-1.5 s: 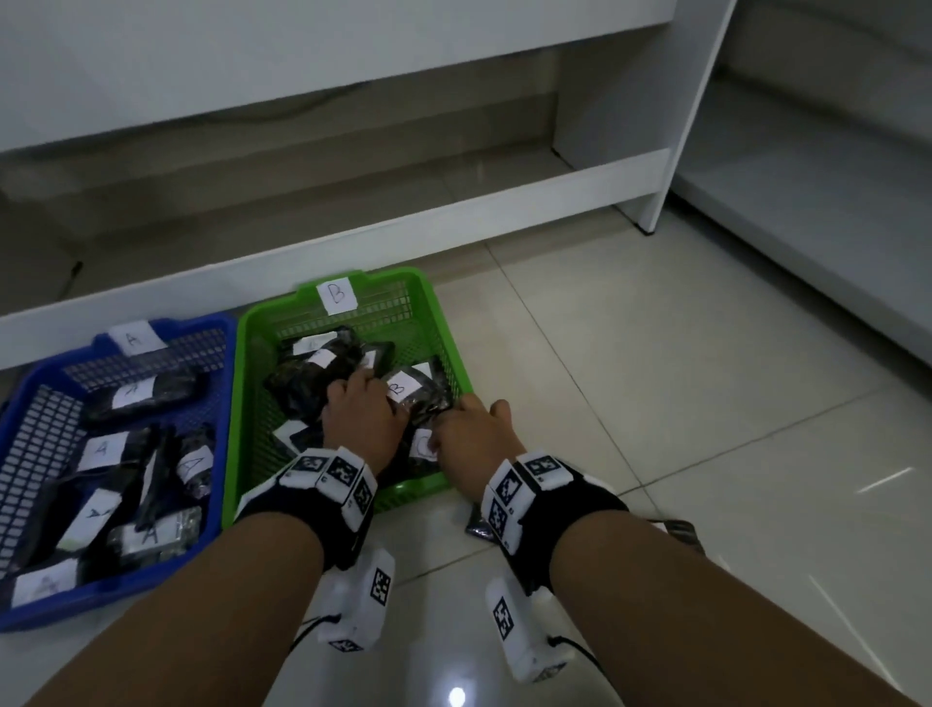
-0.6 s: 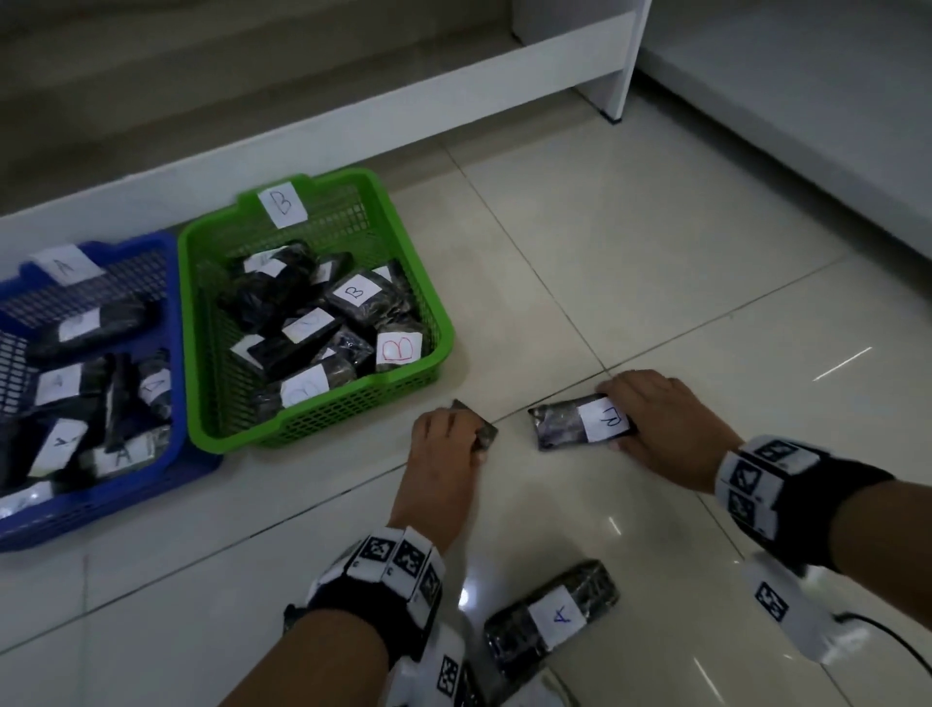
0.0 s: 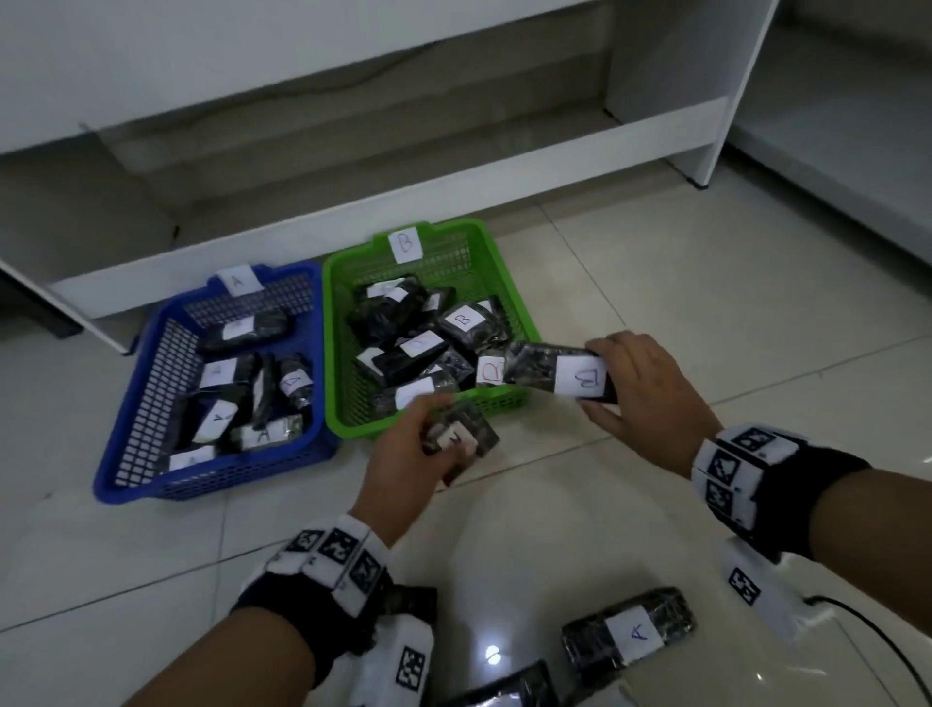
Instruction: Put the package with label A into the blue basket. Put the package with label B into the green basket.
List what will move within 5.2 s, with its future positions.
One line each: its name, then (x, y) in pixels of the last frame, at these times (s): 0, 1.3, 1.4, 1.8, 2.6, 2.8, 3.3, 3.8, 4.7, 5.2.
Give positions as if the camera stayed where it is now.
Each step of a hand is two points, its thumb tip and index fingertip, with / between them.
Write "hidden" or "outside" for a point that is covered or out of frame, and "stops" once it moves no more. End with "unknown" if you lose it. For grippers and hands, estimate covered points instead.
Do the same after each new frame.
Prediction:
small dark package labeled A: (460, 431) (305, 352) stops
oblong brownish package labeled B: (561, 372) (397, 374) (402, 374) (423, 374) stops
black package with white band labeled B: hidden (435, 624) (435, 624) (435, 624) (433, 551) (415, 435) (393, 266) (447, 297) stops
oblong black package with blue letter A: (629, 631) (629, 631) (629, 631) (629, 631) (579, 534) (532, 433) (541, 428) (577, 379) (231, 346) (265, 343)
left hand: (467, 444)/(457, 406) (308, 358)/(297, 363) (302, 364)/(298, 365) (408, 529)/(420, 492) (414, 547)/(415, 525) (378, 430)/(377, 419) (368, 276)/(351, 269) (462, 321)/(450, 294) (148, 506)/(161, 490) (165, 490)/(173, 486)
right hand: (586, 409)/(589, 356) (421, 379)/(426, 365) (425, 382)/(433, 366) (474, 459)/(470, 418) (616, 554)/(597, 515) (563, 463)/(552, 424) (563, 474)/(545, 427) (590, 419)/(587, 375) (243, 370)/(252, 335) (268, 374)/(294, 346)

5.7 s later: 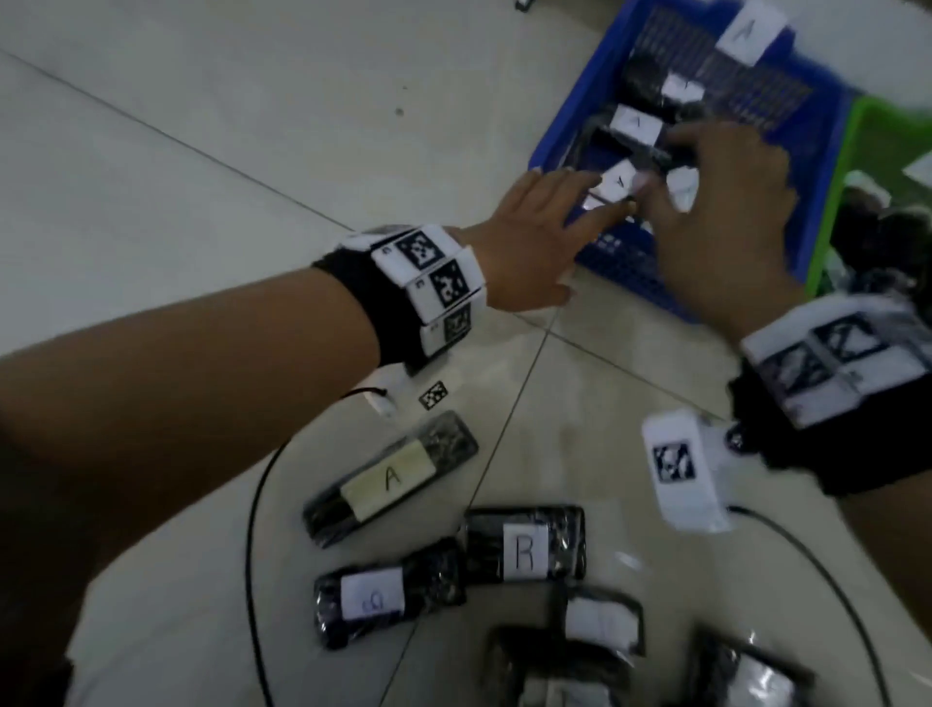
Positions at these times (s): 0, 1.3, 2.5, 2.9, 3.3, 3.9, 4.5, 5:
long package with yellow A label: (390, 477) (555, 304) (670, 166) (667, 176) stops
wide black package labeled B: (526, 545) (764, 373) outside outside outside stops
wide flat black package labeled A: (750, 673) (750, 673) (750, 673) (750, 673) (750, 673) (750, 673) (738, 668) (802, 467)
small package with red letter A: outside outside outside outside outside outside outside (921, 485)
left hand: (571, 296)/(612, 200) (595, 245)/(596, 232) (632, 167)/(603, 173) (604, 186)/(582, 193) (645, 205)/(636, 168) (781, 593)/(778, 521) (740, 677)/(730, 619) (798, 476)/(811, 450)
right hand: (645, 171)/(670, 141) (788, 419)/(804, 344) outside outside outside (898, 628)/(896, 622) outside (924, 543)/outside

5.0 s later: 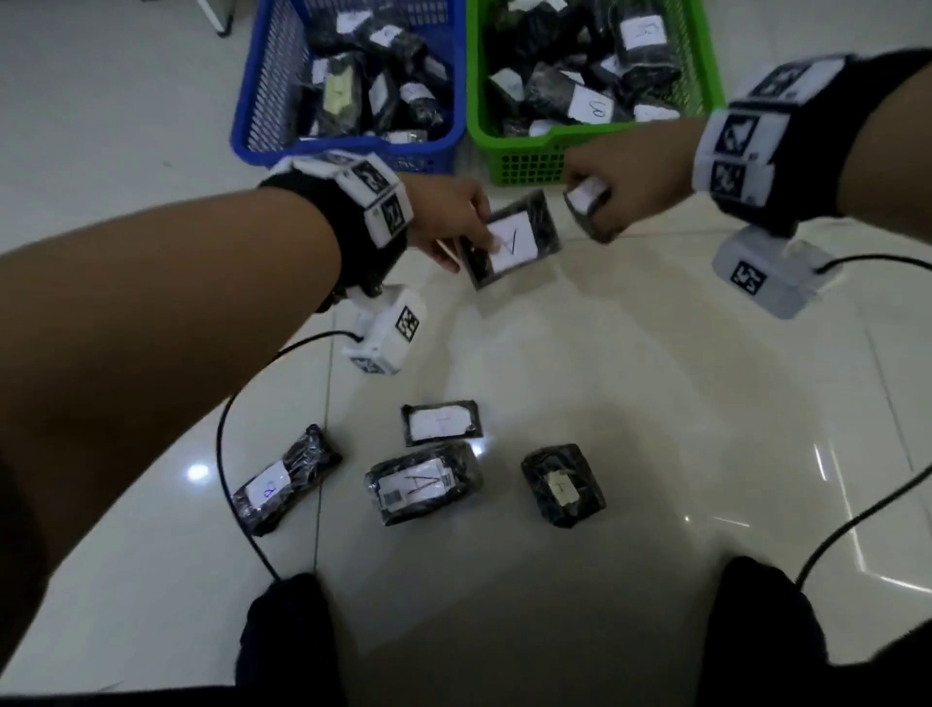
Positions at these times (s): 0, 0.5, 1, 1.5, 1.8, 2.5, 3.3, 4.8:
wide flat black package labeled A: (508, 239) (312, 100) (271, 87) (290, 121) stops
small package with red letter A: (588, 201) outside (397, 82) (421, 125) stops
package with barcode label A: (421, 483) (421, 483) (421, 483) (421, 483) (421, 483) (421, 483) (398, 468) (392, 73)
long shiny black package labeled B: (282, 480) (282, 480) (282, 480) (282, 480) (282, 480) (282, 480) (296, 438) (286, 90)
left hand: (497, 245)/(489, 222) (297, 108)/(276, 99) (238, 97)/(245, 84) (289, 137)/(280, 132) (294, 135)/(295, 130) (341, 416)/(346, 354) (321, 434)/(334, 398) (258, 65)/(260, 98)
right hand: (592, 238)/(583, 202) (417, 22)/outside (397, 101)/(394, 76) (395, 193)/(413, 128) (387, 187)/(415, 123) (400, 432)/(367, 366) (425, 481)/(376, 440) (384, 84)/(400, 43)

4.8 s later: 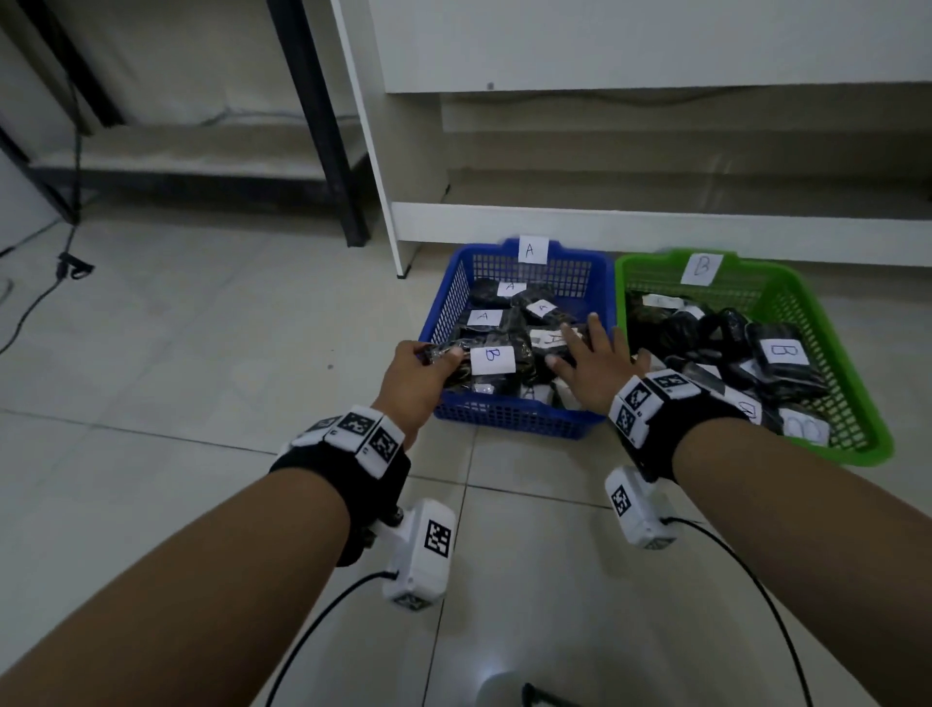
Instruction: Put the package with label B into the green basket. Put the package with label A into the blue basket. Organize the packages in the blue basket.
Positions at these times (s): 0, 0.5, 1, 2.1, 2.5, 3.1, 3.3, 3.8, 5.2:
long shiny black package labeled B: (478, 360) (656, 322) (753, 354) (740, 370) stops
small flat package with faint A label: outside outside outside outside (572, 697) (614, 460) (664, 372) (642, 296) (497, 297)
squat black package with small yellowish label: outside outside outside outside outside (735, 488) (760, 405) (817, 308) (562, 280)
left hand: (462, 341)/(444, 352) (591, 360)/(573, 343) (575, 435)/(580, 410) outside/(595, 653) (544, 700)/(573, 663) (621, 484)/(593, 443) (665, 393)/(642, 348) (633, 314)/(640, 278) (481, 297)/(486, 288)
right hand: (550, 357)/(564, 326) (673, 327)/(677, 319) (755, 368)/(779, 351) outside/(601, 668) outside (713, 533)/(747, 445) (738, 443)/(770, 374) (798, 334)/(810, 274) (566, 268)/(558, 269)

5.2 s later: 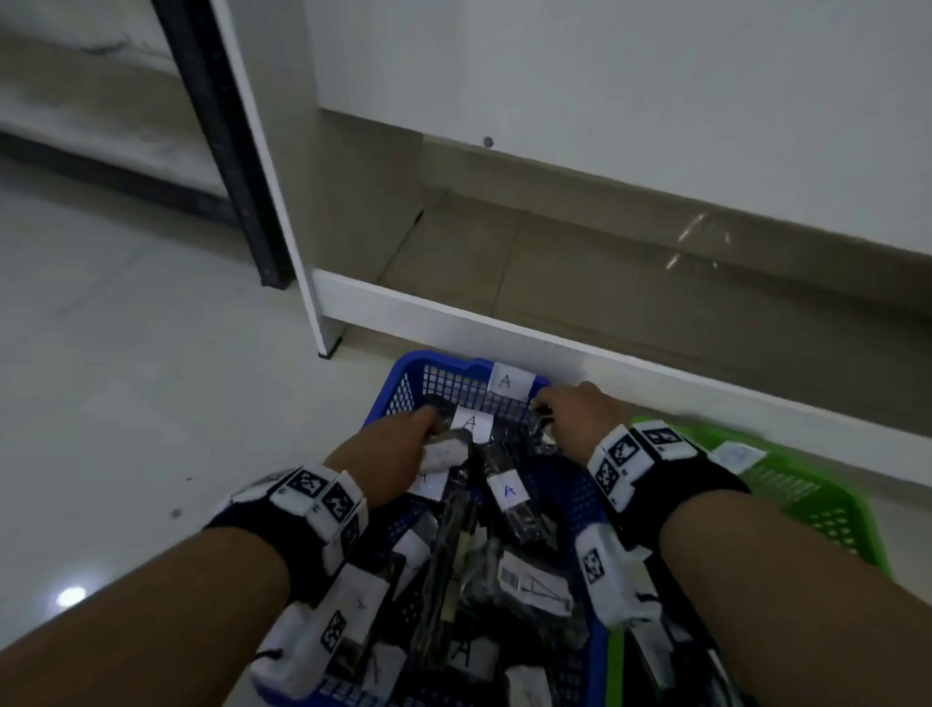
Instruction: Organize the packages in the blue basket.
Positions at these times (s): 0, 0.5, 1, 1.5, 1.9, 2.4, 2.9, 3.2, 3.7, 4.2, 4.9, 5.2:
small dark package labeled A: hidden hidden hidden hidden hidden (546, 531) (546, 531) (546, 531) (546, 531) (507, 522) (399, 454) (365, 399)
oblong black package with blue letter A: (510, 493) (510, 493) (510, 493) (502, 491) (510, 500) (541, 478) (541, 462) (555, 459) (598, 430) (590, 466) (458, 431) (416, 451)
small flat package with faint A label: (446, 450) (441, 403) (462, 402) (460, 406) (449, 399) stops
left hand: (423, 448)/(434, 428) (442, 405)/(438, 386) (447, 397)/(461, 371) (437, 415)/(454, 390) (423, 490)/(460, 452) (446, 465)/(484, 423) (446, 444)/(476, 409) (435, 473)/(490, 441) (522, 486)/(534, 461) (500, 522)/(507, 492) (394, 442)/(398, 425) (353, 390)/(360, 376)
right hand: (551, 417)/(541, 408) (555, 443)/(543, 408) (553, 456)/(548, 419) (484, 484)/(511, 457) (500, 509)/(519, 483) (536, 478)/(537, 424) (537, 463)/(544, 415) (544, 457)/(562, 430) (597, 419)/(617, 377) (598, 444)/(601, 414) (477, 379)/(494, 375) (451, 418)/(447, 393)

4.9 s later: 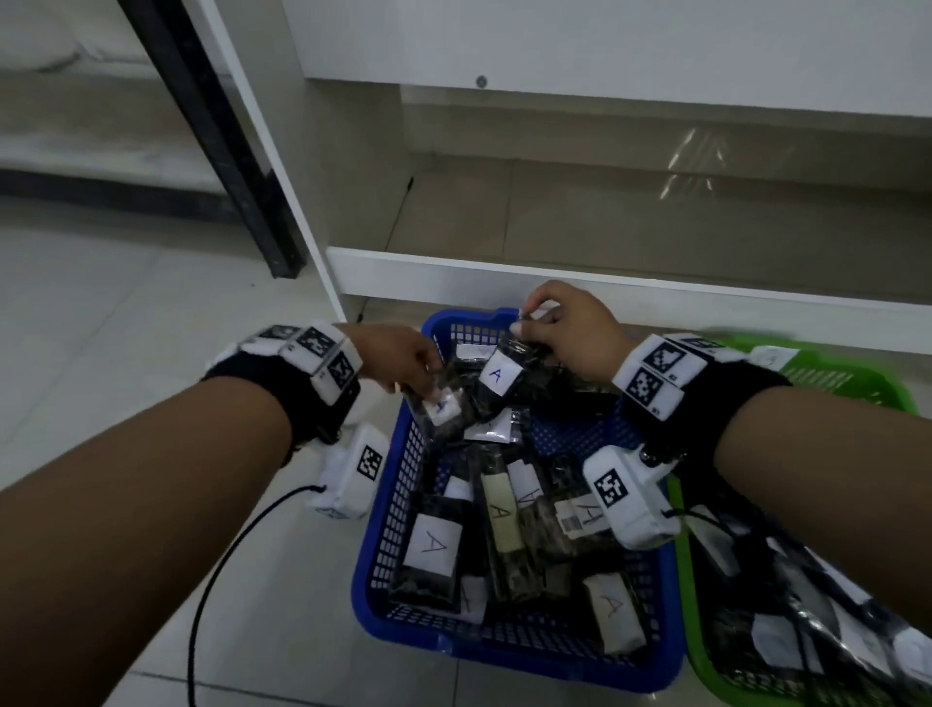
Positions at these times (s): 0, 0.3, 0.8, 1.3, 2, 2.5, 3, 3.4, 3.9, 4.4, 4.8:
small dark package labeled A: (444, 410) (402, 364) (458, 346) (485, 372) (476, 370) (476, 370) (476, 370) (476, 370) (476, 370) hidden hidden
oblong black package with blue letter A: (502, 373) (462, 403) (460, 407) (460, 407) (460, 407) (460, 407) (460, 407) (460, 407) (460, 407) hidden hidden
long package with yellow A label: (502, 516) (502, 516) (502, 516) (502, 516) (502, 516) (502, 516) (502, 516) (502, 516) (530, 492) (558, 379) (547, 394)
package with barcode label A: (578, 520) (578, 520) (578, 520) (588, 520) (629, 449) (617, 467) (602, 471) stops
crinkled black package labeled A: (527, 485) (527, 485) (527, 485) (527, 485) (578, 511) (556, 510) (521, 415) (561, 418) (590, 412) (612, 320) (599, 360)
left hand: (438, 399)/(438, 384) (389, 357)/(393, 343) (439, 347)/(438, 321) (469, 365)/(471, 328) (567, 508)/(576, 451) (543, 493)/(547, 465) (503, 371)/(507, 379) (514, 418)/(472, 449) (556, 526)/(497, 446) (538, 410)/(553, 346) (520, 398)/(545, 347)
right hand: (507, 326)/(524, 318) (486, 369)/(477, 347) (534, 320)/(532, 327) (598, 536)/(568, 490) (616, 406)/(586, 423) (587, 442)/(582, 425) (552, 404)/(558, 411) (545, 432)/(551, 401) (572, 424)/(599, 396) (595, 331)/(626, 301) (587, 381)/(606, 330)

